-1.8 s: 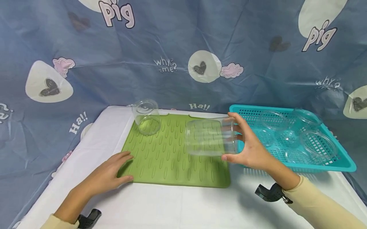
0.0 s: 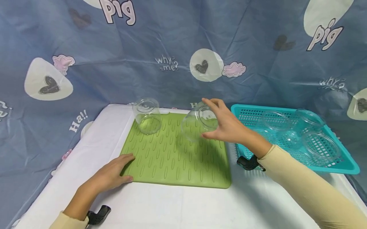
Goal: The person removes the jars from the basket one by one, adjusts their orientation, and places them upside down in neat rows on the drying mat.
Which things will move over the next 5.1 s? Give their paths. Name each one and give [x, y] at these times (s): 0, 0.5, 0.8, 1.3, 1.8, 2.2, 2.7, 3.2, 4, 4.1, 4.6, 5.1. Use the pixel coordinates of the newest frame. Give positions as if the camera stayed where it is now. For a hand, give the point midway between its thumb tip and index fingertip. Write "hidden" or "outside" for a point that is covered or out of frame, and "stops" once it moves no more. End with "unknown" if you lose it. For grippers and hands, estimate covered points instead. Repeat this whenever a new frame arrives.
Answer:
clear plastic jar: [200, 122] [189, 123] [185, 125] [182, 125] [181, 121] [180, 121] [177, 119] stops
right hand: [197, 117] [186, 116] [183, 118] [179, 116] [177, 113] [176, 112] [173, 111] [174, 111] [181, 108] [190, 105] [249, 105] [273, 120]

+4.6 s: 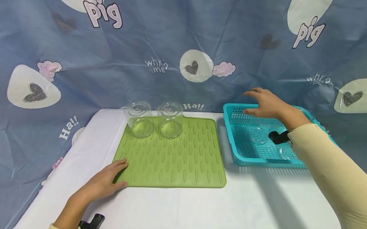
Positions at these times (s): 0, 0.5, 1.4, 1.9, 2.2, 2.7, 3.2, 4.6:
clear plastic jar: [263, 127] [263, 127] [263, 117] [266, 112] [262, 117] [255, 112] [241, 107] [190, 136]
right hand: [239, 104] [264, 118] [265, 109] [268, 103] [264, 107] [255, 103] [242, 101] [189, 136]

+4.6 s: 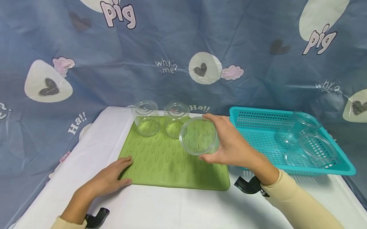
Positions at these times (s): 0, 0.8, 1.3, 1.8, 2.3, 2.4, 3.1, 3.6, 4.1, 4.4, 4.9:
clear plastic jar: [199, 137] [196, 143] [193, 151] [191, 153] [191, 155] [191, 155] [187, 161] [186, 160] [185, 159] [184, 158] [198, 151]
left hand: [130, 171] [132, 160] [165, 156] [178, 149] [180, 150] [180, 150] [168, 155] [161, 150] [161, 151] [161, 152] [144, 160]
right hand: [197, 136] [190, 143] [185, 151] [180, 153] [178, 156] [178, 157] [191, 161] [197, 161] [198, 160] [196, 159] [207, 149]

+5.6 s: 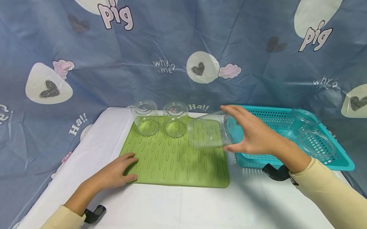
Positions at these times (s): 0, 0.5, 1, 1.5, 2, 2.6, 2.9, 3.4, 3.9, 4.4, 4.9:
clear plastic jar: [213, 130] [216, 125] [211, 125] [209, 124] [206, 123] stops
right hand: [218, 127] [217, 121] [209, 121] [205, 119] [202, 117] [199, 116] [198, 116] [198, 115] [200, 113] [232, 131] [281, 130]

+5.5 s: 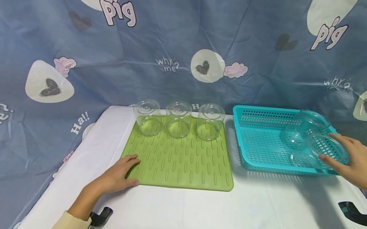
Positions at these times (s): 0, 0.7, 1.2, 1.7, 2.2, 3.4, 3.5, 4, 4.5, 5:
clear plastic jar: [319, 151] [315, 151] [318, 151] hidden hidden [203, 153] [199, 154] [190, 156] [190, 160] [192, 157]
right hand: [321, 139] [322, 144] [327, 147] unknown

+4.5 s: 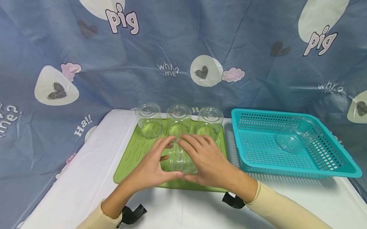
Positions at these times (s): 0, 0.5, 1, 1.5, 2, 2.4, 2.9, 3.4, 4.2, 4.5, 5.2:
clear plastic jar: [188, 156] [190, 156] [187, 158] [185, 165] [180, 166] [183, 168] [212, 151] [211, 146] [172, 150] [166, 149] [151, 147]
left hand: [176, 154] [178, 155] [174, 155] [164, 158] [160, 159] [158, 164] [133, 164] [125, 175] [122, 183] [122, 182] [121, 177]
right hand: [175, 159] [176, 159] [180, 160] [193, 165] [192, 166] [197, 167] [223, 153] [217, 148] [170, 149] [164, 147] [148, 142]

